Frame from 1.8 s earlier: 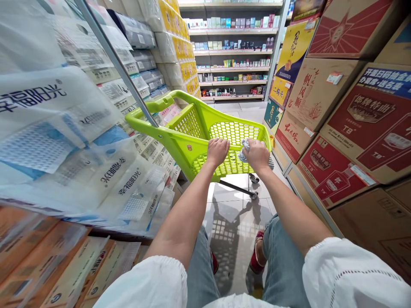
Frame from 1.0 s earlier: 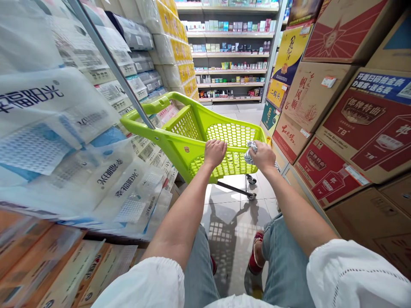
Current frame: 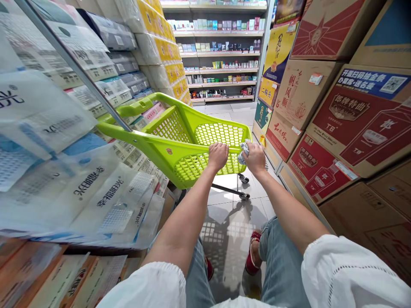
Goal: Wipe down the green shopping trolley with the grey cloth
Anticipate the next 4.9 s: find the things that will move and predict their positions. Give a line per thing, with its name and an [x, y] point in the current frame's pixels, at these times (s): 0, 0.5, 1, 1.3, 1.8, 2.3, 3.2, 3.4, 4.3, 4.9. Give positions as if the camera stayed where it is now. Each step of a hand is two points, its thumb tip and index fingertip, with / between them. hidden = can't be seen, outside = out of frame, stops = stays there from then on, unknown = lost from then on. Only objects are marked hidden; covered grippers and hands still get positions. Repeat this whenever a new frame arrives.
grey striped cloth: [245, 152] [243, 154] [236, 154] [237, 153] [236, 152] [244, 166] [245, 166] [243, 158] [238, 154] [229, 154]
left hand: [229, 146]/[228, 151] [229, 147]/[228, 152] [228, 151]/[230, 147] [225, 162]/[223, 165] [225, 161]/[223, 164] [225, 160]/[223, 164] [225, 160]/[223, 164] [225, 160]/[224, 164] [223, 163]/[223, 165] [215, 160]/[215, 163]
right hand: [244, 151]/[247, 143] [242, 152]/[245, 142] [234, 155]/[235, 144] [235, 155]/[236, 144] [231, 161]/[229, 150] [232, 173]/[229, 171] [232, 173]/[230, 172] [233, 162]/[230, 158] [232, 157]/[227, 152] [222, 158]/[218, 154]

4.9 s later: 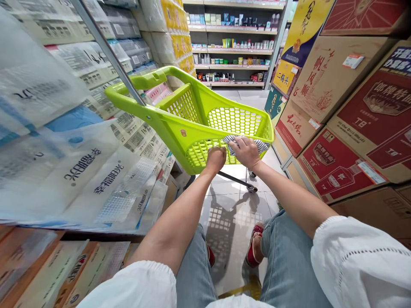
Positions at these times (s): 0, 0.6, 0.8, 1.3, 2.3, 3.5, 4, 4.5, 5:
grey striped cloth: [243, 144] [246, 148] [245, 143] [253, 153] [247, 144] [241, 152] [239, 156] [235, 139] [231, 143]
left hand: [226, 150]/[225, 153] [226, 150]/[226, 154] [227, 150]/[226, 154] [227, 151]/[227, 154] [229, 153]/[228, 156] [218, 152]/[217, 156] [218, 152]/[217, 156] [218, 151]/[217, 157] [206, 156]/[205, 160]
right hand: [235, 148]/[230, 143] [234, 151]/[230, 147] [237, 143]/[231, 139] [234, 157]/[231, 155] [238, 147]/[233, 141] [224, 156]/[220, 154] [225, 162]/[221, 160] [225, 142]/[221, 137] [223, 146]/[218, 141]

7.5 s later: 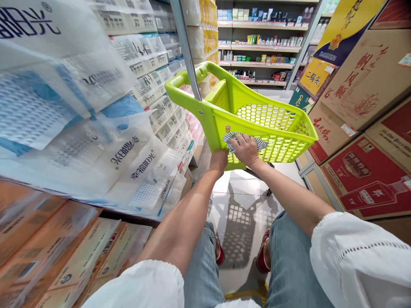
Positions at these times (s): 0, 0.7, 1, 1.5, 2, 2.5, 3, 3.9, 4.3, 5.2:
grey striped cloth: [245, 141] [250, 151] [246, 136] [247, 145] [241, 130] [239, 132] [240, 133] [233, 120] [232, 120] [249, 129]
left hand: [227, 154]/[229, 154] [226, 154]/[227, 156] [228, 153]/[228, 155] [225, 154]/[225, 156] [221, 135]/[221, 137] [219, 110]/[219, 109] [218, 111]/[219, 111] [220, 111]/[219, 112] [221, 111]/[219, 116] [217, 110]/[215, 116]
right hand: [234, 147]/[230, 141] [233, 155]/[230, 153] [237, 138]/[234, 133] [232, 150]/[229, 147] [229, 134]/[224, 127] [223, 134]/[221, 127] [223, 133]/[220, 129] [228, 129]/[230, 116] [228, 120]/[230, 111] [244, 125]/[246, 121]

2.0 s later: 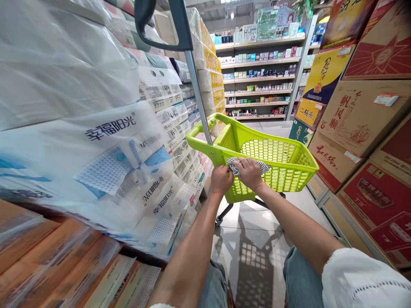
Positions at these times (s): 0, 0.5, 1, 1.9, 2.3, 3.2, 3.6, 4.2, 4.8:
grey striped cloth: [247, 165] [246, 166] [247, 167] [239, 158] [239, 158] [254, 164] [255, 162] [265, 166] [272, 168]
left hand: [230, 170]/[230, 171] [227, 151]/[228, 149] [227, 152]/[227, 151] [228, 152]/[228, 152] [229, 152]/[228, 155] [226, 151]/[225, 155] [250, 157]/[248, 161] stops
right hand: [237, 169]/[233, 163] [232, 168]/[230, 163] [232, 168]/[229, 164] [235, 166]/[237, 155] [236, 158]/[237, 150] [249, 161]/[250, 157] [253, 161]/[255, 157] [261, 161]/[265, 158] [267, 163]/[271, 158]

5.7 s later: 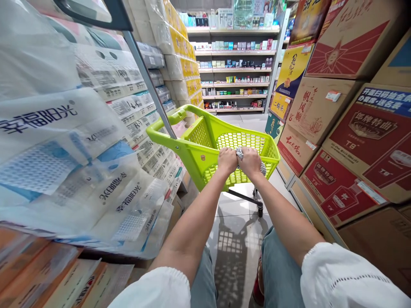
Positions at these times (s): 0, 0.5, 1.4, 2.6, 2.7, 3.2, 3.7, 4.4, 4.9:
green shopping trolley: [213, 151] [217, 147] [221, 145] [223, 146] [224, 146] [221, 145] [219, 145] stops
grey striped cloth: [241, 156] [262, 156] [248, 154] [273, 164] [269, 163] [271, 165] [253, 168] [249, 170] [248, 169]
left hand: [235, 155]/[234, 157] [241, 150]/[238, 156] [242, 149]/[240, 154] [256, 153]/[254, 157] [257, 154]/[254, 157] [253, 154]/[250, 159] [246, 160]/[245, 164] [241, 162]/[238, 168] [238, 163]/[235, 170]
right hand: [238, 154]/[241, 149] [260, 154]/[263, 149] [243, 152]/[246, 145] [271, 161]/[274, 159] [266, 161]/[269, 156] [269, 162]/[271, 160] [252, 164]/[251, 164] [249, 168]/[247, 162] [248, 168]/[247, 164]

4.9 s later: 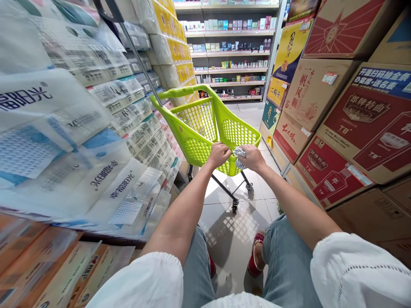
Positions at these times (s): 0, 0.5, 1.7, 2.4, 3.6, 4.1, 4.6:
green shopping trolley: [209, 133] [216, 135] [225, 131] [222, 131] [215, 128] stops
left hand: [229, 151]/[226, 157] [235, 153]/[232, 160] [224, 150]/[222, 155] [224, 151]/[222, 154] [217, 154]/[219, 155] stops
right hand: [239, 155]/[239, 151] [243, 160]/[243, 155] [240, 154]/[241, 147] [241, 152]/[243, 145] [220, 171]/[218, 170] [222, 158]/[218, 155] [222, 167]/[219, 165]

